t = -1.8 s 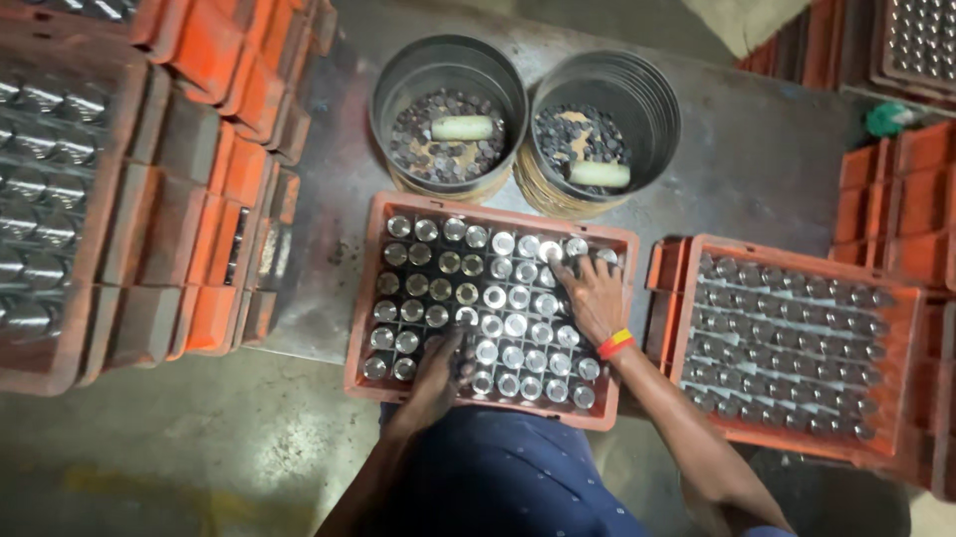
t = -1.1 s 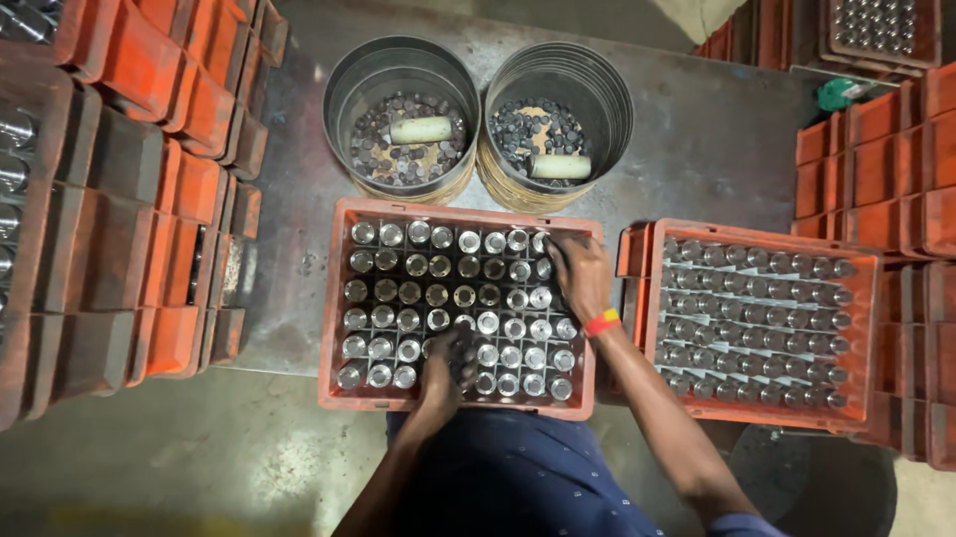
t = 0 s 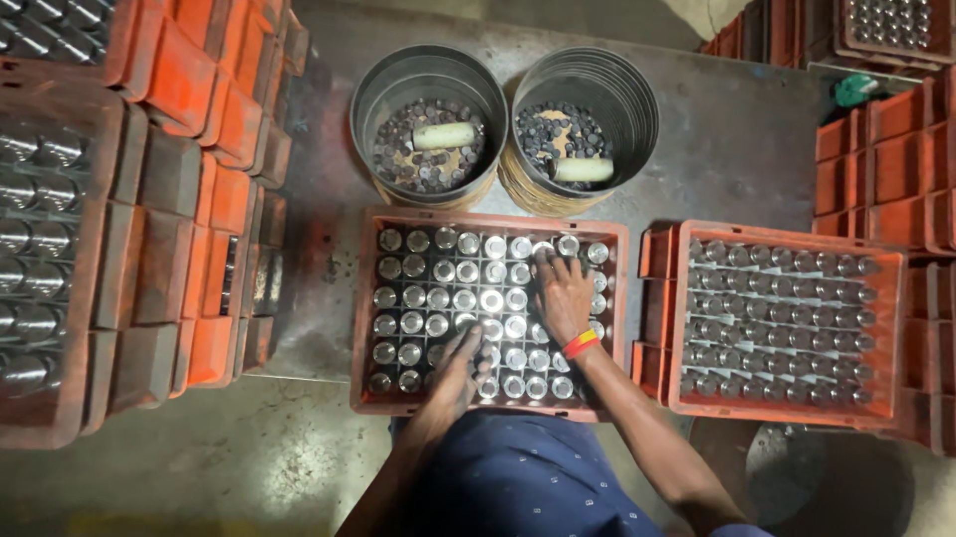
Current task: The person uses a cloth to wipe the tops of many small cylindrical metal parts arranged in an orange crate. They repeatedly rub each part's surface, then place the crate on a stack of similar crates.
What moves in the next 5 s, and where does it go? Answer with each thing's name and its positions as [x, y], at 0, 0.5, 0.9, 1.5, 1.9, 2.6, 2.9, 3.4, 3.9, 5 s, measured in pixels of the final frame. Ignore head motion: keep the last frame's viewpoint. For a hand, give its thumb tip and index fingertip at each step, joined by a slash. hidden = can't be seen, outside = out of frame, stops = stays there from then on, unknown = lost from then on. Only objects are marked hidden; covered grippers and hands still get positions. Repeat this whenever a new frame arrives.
left hand: [475, 331]/[484, 331] [506, 340]/[504, 312] [490, 332]/[499, 336] [519, 342]/[522, 340] [487, 324]/[513, 313] [464, 317]/[522, 301] [489, 318]/[542, 313] [475, 313]/[531, 303] [492, 318]/[548, 312] [410, 332]/[459, 322]
right hand: [537, 293]/[541, 253] [516, 344]/[506, 331] [576, 277]/[579, 271] [543, 323]/[544, 322] [567, 310]/[571, 302] [516, 376]/[514, 353] [528, 379]/[530, 367] [563, 327]/[569, 320] [544, 367]/[543, 351] [477, 175]/[478, 160]

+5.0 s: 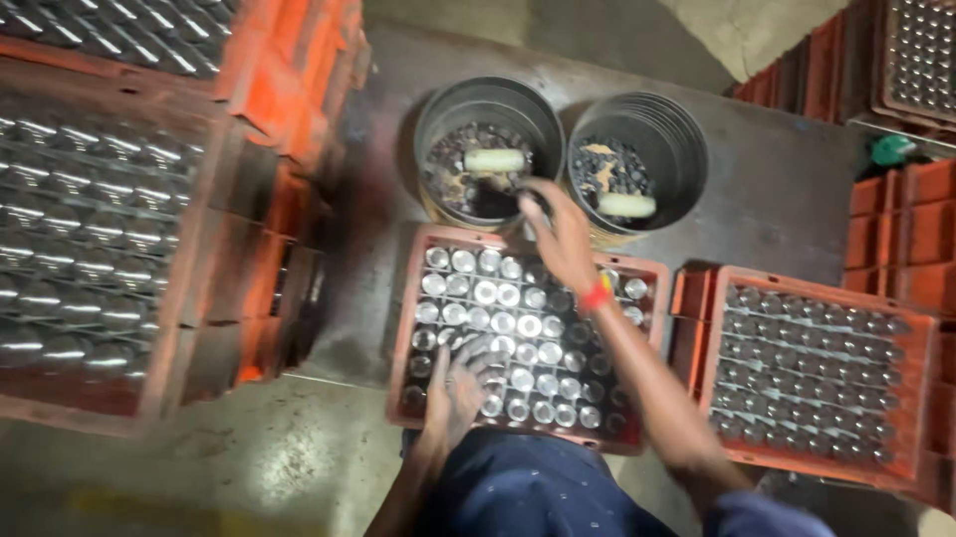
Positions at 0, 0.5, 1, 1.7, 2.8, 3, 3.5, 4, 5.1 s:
left hand: [442, 347]/[489, 342] [420, 344]/[466, 329] [450, 330]/[479, 316] [513, 346]/[525, 359] [525, 351]/[537, 357] [524, 354]/[539, 355] [534, 367]/[540, 361] [521, 360]/[533, 360] [446, 322]/[410, 305]
right hand: [528, 204]/[528, 189] [480, 237]/[461, 219] [491, 249]/[482, 256] [630, 345]/[634, 338] [620, 309]/[629, 303] [626, 296]/[634, 290] [596, 339]/[601, 326] [635, 266]/[647, 267] [496, 157]/[503, 150]

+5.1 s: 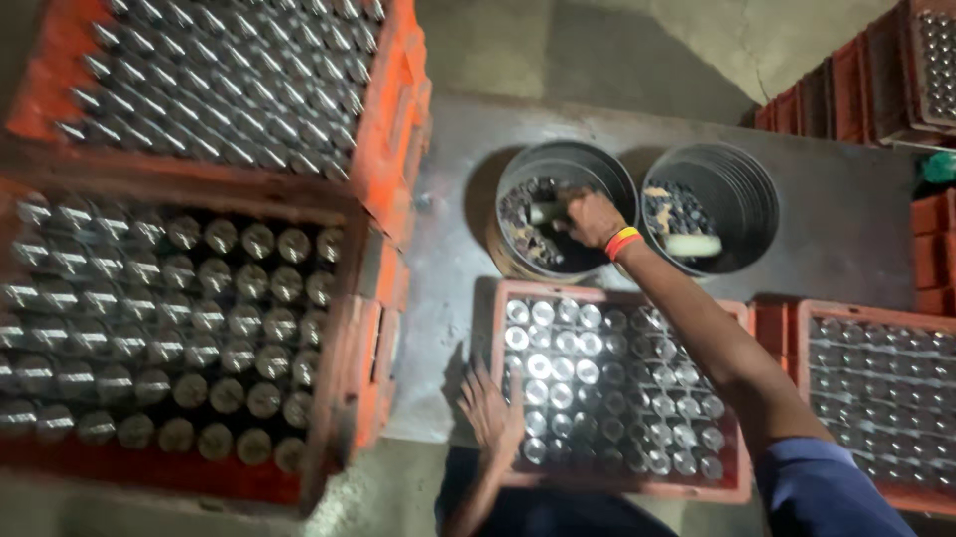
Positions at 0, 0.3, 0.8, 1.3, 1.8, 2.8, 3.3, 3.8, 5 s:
pale cream cylindrical tapping tool: [559, 212] [559, 213] [668, 316] [730, 418] [755, 486] [734, 394] [726, 374] [770, 334] [693, 308]
left hand: [516, 371]/[477, 356] [520, 374]/[484, 363] [501, 348]/[475, 364] [485, 335]/[461, 346] [476, 342]/[448, 338] [480, 382]/[443, 368] stops
right hand: [553, 208]/[558, 199] [551, 209]/[553, 212] [699, 312]/[687, 268] [752, 422]/[751, 383] [734, 485]/[773, 473] [722, 397]/[742, 366] [730, 367]/[753, 338] [747, 341]/[781, 314] [678, 308]/[703, 278]

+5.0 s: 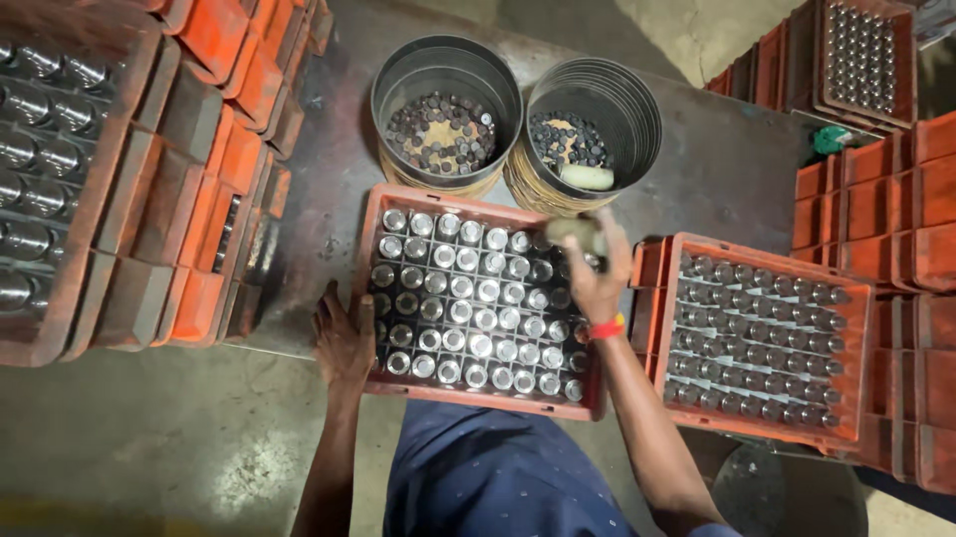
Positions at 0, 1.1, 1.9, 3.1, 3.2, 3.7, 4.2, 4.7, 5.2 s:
pale cream cylindrical tapping tool: [577, 236] [587, 229] [557, 324] [572, 367] [577, 366] [572, 384] [567, 358] [601, 394] [537, 360]
right hand: [561, 234]/[587, 204] [572, 229]/[602, 197] [546, 328]/[562, 308] [564, 363]/[584, 342] [565, 375]/[591, 355] [565, 387]/[585, 364] [565, 358]/[587, 333] [589, 397]/[618, 380] [523, 371]/[533, 343]

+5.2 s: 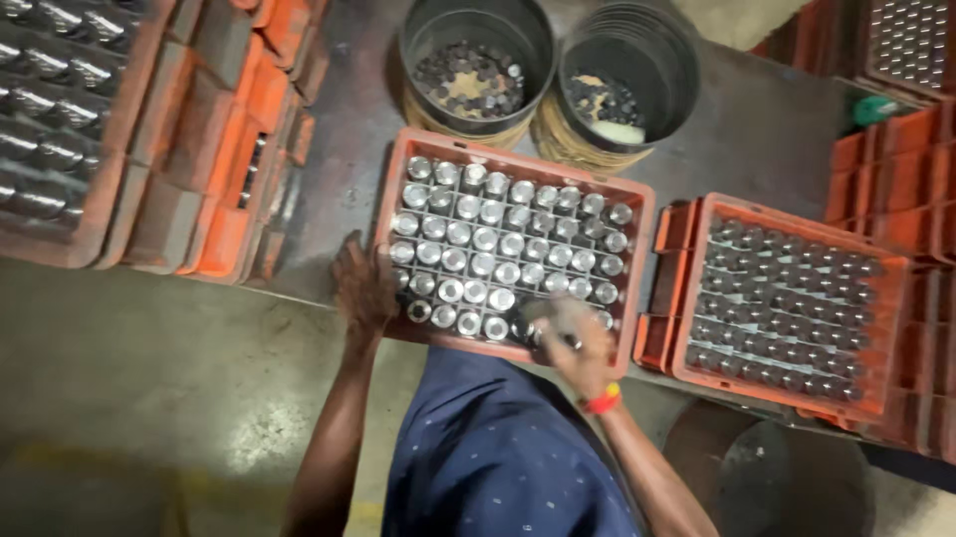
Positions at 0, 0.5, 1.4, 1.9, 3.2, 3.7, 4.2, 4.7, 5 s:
pale cream cylindrical tapping tool: [556, 318] [524, 294] [567, 268] [564, 252] [595, 173] [488, 167] [546, 201] [519, 251] [524, 257]
left hand: [383, 246]/[357, 232] [388, 245]/[358, 232] [400, 245]/[368, 230] [398, 246]/[366, 228] [400, 252]/[371, 238] [401, 253]/[376, 246] [390, 256]/[383, 253] [419, 229]/[402, 226] [425, 220]/[399, 223]
right hand: [541, 329]/[553, 301] [519, 298]/[533, 270] [559, 272]/[580, 240] [564, 250]/[587, 216] [586, 178]/[625, 146] [477, 169]/[483, 139] [523, 206]/[553, 183] [497, 246]/[526, 225] [505, 262]/[533, 235]

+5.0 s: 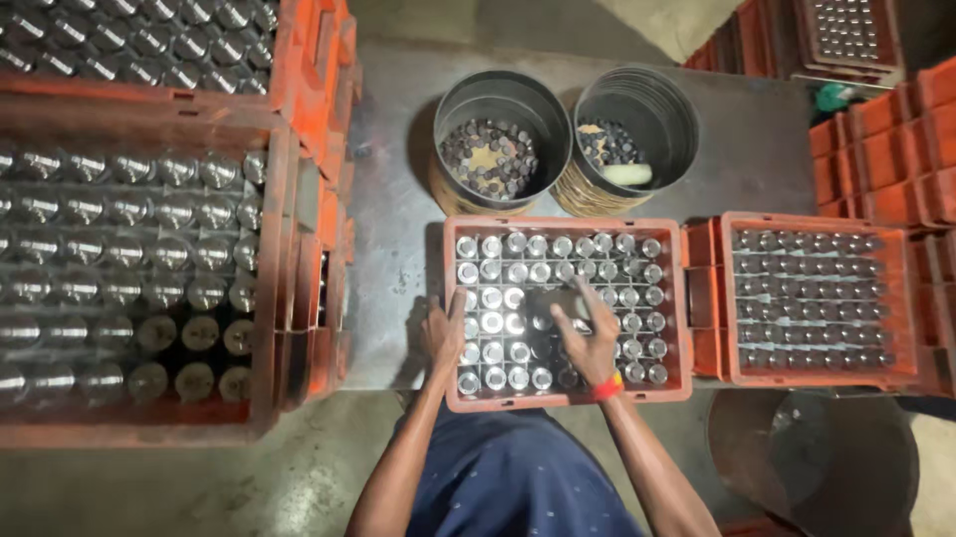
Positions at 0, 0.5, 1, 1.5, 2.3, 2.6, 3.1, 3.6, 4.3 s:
pale cream cylindrical tapping tool: [571, 306] [563, 325] [549, 309] [564, 349] [536, 350] [513, 337] [486, 352] [508, 338] [511, 317]
left hand: [464, 285]/[434, 290] [465, 282]/[432, 288] [464, 280]/[437, 287] [463, 282]/[430, 289] [470, 280]/[438, 286] [455, 275]/[432, 279] [445, 340]/[436, 330] stops
right hand: [553, 313]/[575, 285] [555, 330]/[567, 300] [532, 325]/[548, 296] [556, 363]/[570, 333] [531, 364]/[535, 339] [508, 349]/[512, 324] [487, 358]/[492, 331] [499, 357]/[507, 334] [505, 322]/[512, 295]

